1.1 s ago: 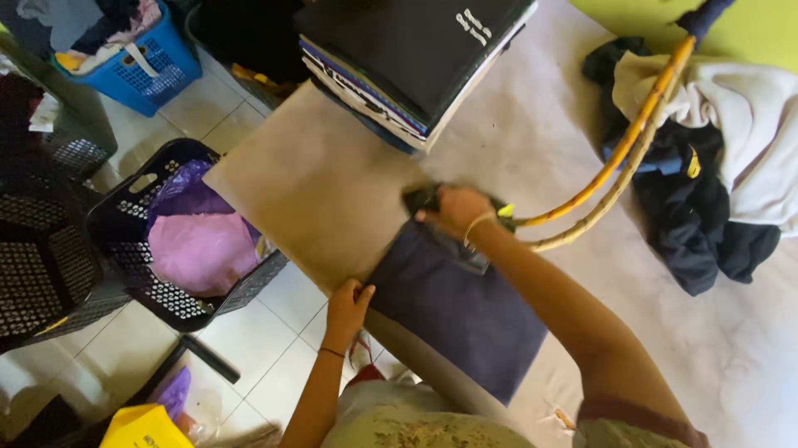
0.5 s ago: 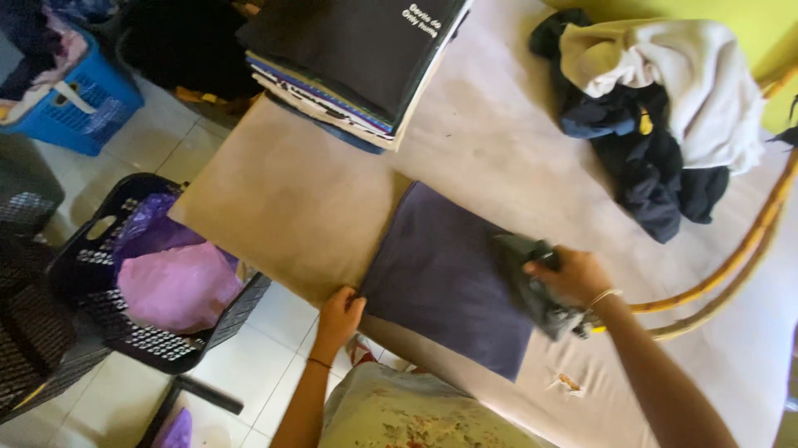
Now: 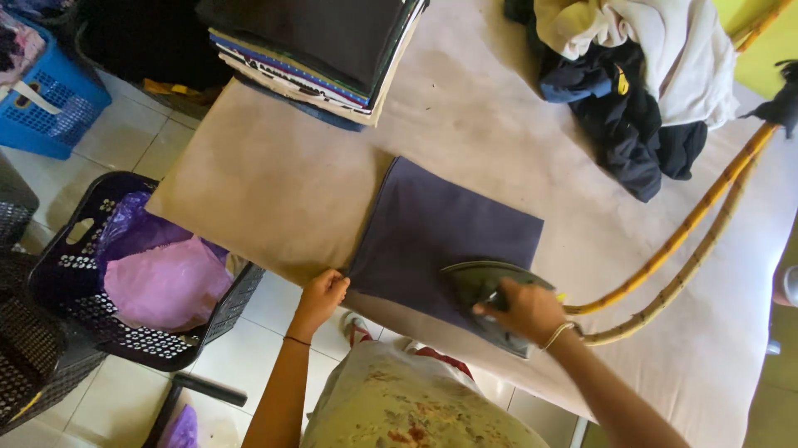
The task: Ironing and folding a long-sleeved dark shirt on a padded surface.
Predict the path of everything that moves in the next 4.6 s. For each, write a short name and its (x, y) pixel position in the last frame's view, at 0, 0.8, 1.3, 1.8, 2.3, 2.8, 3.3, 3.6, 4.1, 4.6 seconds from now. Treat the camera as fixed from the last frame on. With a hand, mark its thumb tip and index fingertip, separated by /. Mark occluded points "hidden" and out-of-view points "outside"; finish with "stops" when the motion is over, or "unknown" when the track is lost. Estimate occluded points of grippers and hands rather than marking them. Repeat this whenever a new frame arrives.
black steam iron with hoses: (499, 302) (405, 274) (472, 318) (607, 210) (651, 211) (627, 220) (508, 222) (495, 225) (504, 265) (466, 265)
folded dark navy shirt: (444, 251) (444, 251) (444, 251) (444, 251) (515, 245) (469, 256) stops
left hand: (346, 280)/(343, 285) (298, 318)/(300, 319) (325, 285)/(322, 278) (354, 295)/(351, 273) (396, 215)/(393, 201) (393, 210)/(383, 201) (393, 204)/(387, 202) (388, 205)/(384, 205) (389, 293)/(370, 284) (381, 288)/(370, 285)
right hand: (477, 309)/(503, 296) (373, 293)/(394, 265) (443, 335)/(463, 313) (547, 237)/(572, 228) (606, 289)/(613, 276) (623, 198)/(643, 176) (479, 202)/(502, 192) (461, 217)/(480, 200) (492, 262)/(514, 241) (444, 270)/(467, 249)

